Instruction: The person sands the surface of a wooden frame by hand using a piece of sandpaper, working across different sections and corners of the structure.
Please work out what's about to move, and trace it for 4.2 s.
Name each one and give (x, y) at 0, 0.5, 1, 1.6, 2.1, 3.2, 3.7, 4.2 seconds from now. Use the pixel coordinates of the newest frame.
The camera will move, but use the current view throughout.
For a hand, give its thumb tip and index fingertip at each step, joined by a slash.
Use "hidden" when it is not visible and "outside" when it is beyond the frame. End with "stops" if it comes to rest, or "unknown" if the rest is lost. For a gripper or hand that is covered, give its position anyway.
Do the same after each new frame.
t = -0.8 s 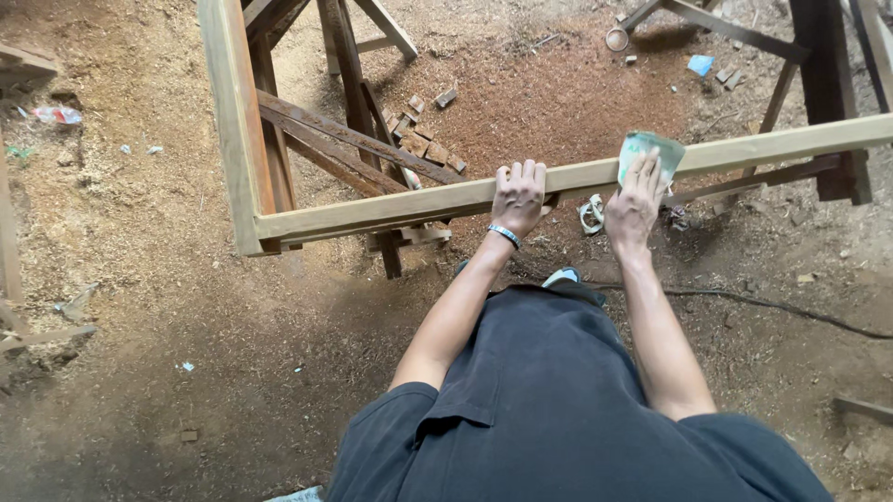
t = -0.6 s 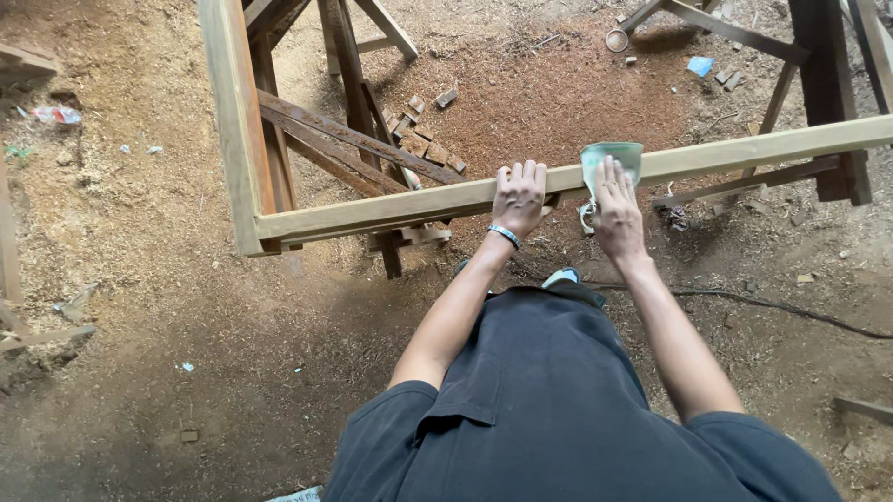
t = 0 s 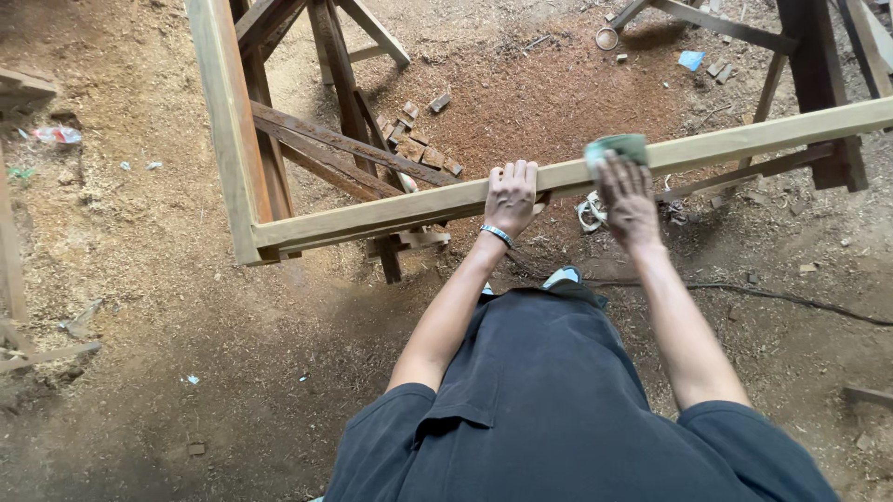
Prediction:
green sandpaper piece: (615, 156) (606, 154) (635, 155) (698, 153) (715, 141) (749, 134) (752, 141) (738, 137)
left hand: (550, 194)/(529, 172) (550, 195)/(531, 170) (554, 197)/(534, 170) (617, 195)/(601, 150) (626, 188)/(629, 145) (633, 193)/(629, 144) stops
right hand: (625, 194)/(609, 155) (614, 193)/(600, 151) (641, 191)/(632, 147) (701, 186)/(693, 144) (708, 179)/(706, 133) (740, 173)/(734, 129) (735, 173)/(737, 135) (740, 165)/(729, 137)

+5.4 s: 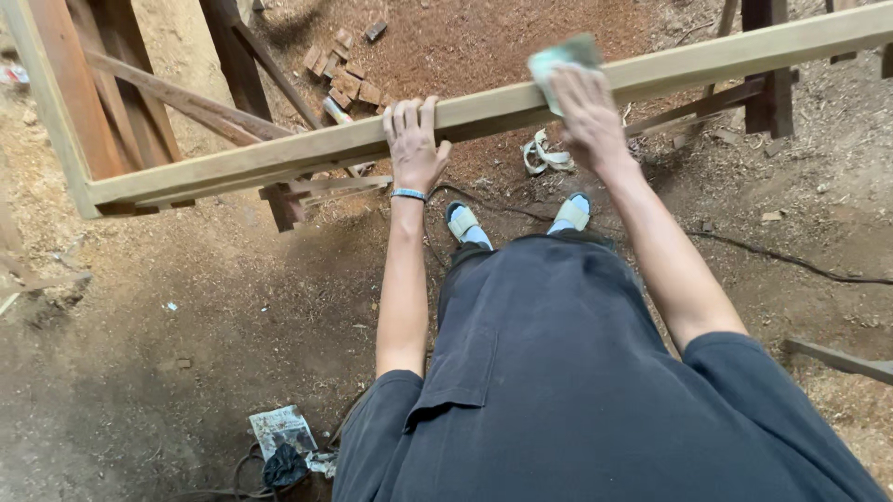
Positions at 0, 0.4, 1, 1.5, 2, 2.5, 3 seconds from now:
green sandpaper piece: (565, 71) (554, 86) (592, 72) (615, 65) (706, 35) (678, 49) (688, 36)
left hand: (448, 145)/(431, 95) (514, 140)/(504, 76) (522, 129)/(521, 79) (529, 121)/(522, 77) (517, 117)/(519, 77) (520, 114)/(516, 78) (520, 115)/(521, 70)
right hand: (588, 114)/(561, 77) (568, 117)/(551, 86) (601, 113)/(587, 71) (605, 77)/(596, 57) (662, 53)/(685, 21) (652, 69)/(651, 45) (663, 73)/(664, 39)

